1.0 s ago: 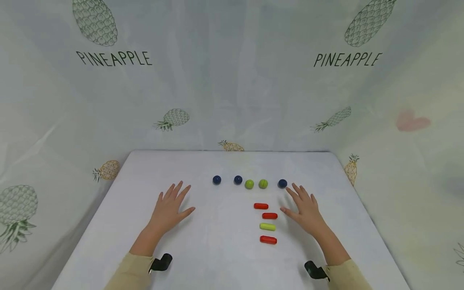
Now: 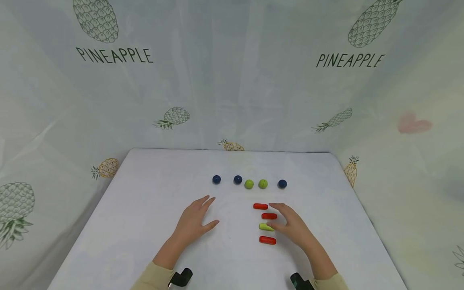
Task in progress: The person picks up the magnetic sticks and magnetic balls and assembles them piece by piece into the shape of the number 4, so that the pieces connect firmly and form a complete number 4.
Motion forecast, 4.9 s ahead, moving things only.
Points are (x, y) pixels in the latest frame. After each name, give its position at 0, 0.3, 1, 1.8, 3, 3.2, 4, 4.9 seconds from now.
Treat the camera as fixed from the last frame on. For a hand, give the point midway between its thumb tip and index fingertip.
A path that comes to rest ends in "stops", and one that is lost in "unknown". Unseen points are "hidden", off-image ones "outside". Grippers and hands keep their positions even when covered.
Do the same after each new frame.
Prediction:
red magnetic stick: (268, 240) (268, 240) (268, 240) (267, 239) (254, 225) (250, 221) (234, 207) (224, 200)
left hand: (216, 213) (223, 218) (235, 231) (239, 238) (231, 225) (228, 222) (214, 205) (211, 194)
right hand: (270, 217) (267, 225) (264, 239) (264, 246) (250, 229) (247, 226) (231, 210) (222, 200)

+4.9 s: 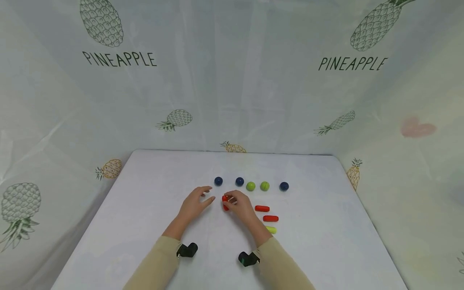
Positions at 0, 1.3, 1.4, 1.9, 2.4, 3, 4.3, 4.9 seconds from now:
red magnetic stick: (225, 202) (218, 196) stops
left hand: (213, 196) (208, 190) (207, 190) (207, 190) (210, 186) (215, 182) stops
right hand: (224, 202) (218, 194) (218, 194) (218, 194) (220, 197) stops

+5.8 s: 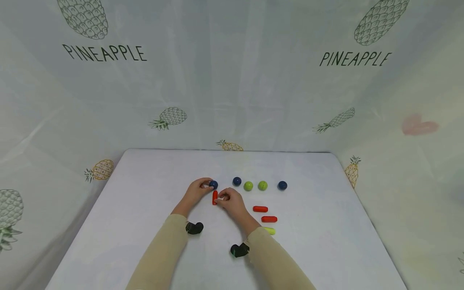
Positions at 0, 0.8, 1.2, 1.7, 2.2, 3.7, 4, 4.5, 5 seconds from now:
right hand: (217, 201) (217, 201) (217, 201) (219, 200) (228, 191) (236, 183) stops

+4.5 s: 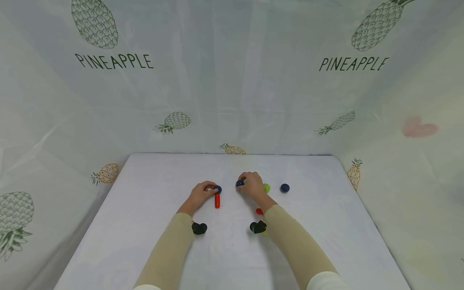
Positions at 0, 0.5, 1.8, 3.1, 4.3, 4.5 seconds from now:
dark blue magnetic ball: (240, 184) (237, 185) (234, 200) (226, 206) (220, 211) (219, 211)
right hand: (239, 186) (236, 187) (233, 203) (223, 210) (218, 215) (218, 215)

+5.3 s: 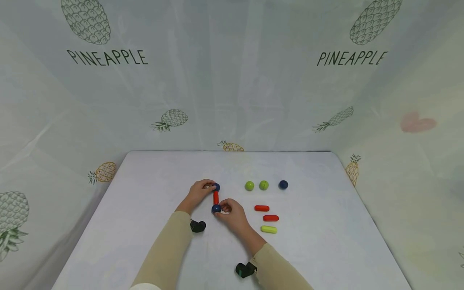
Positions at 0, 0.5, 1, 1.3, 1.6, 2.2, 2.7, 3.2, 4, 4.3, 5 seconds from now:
left hand: (215, 187) (215, 186) (208, 185) (206, 187) (208, 192) (212, 201) (215, 207) (217, 209) stops
right hand: (217, 213) (218, 212) (219, 211) (224, 210) (230, 209) (243, 211) (254, 214) (265, 218) (270, 226) (267, 229) (267, 232)

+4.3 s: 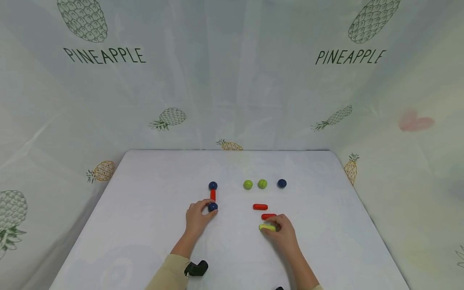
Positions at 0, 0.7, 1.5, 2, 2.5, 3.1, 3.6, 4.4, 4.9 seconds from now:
yellow-green magnetic stick: (267, 227) (267, 228) (266, 226) (259, 221) (249, 218) (240, 215) (234, 213) (229, 213) (228, 213)
right hand: (265, 228) (265, 231) (264, 229) (257, 224) (247, 222) (238, 217) (232, 216) (226, 216) (225, 216)

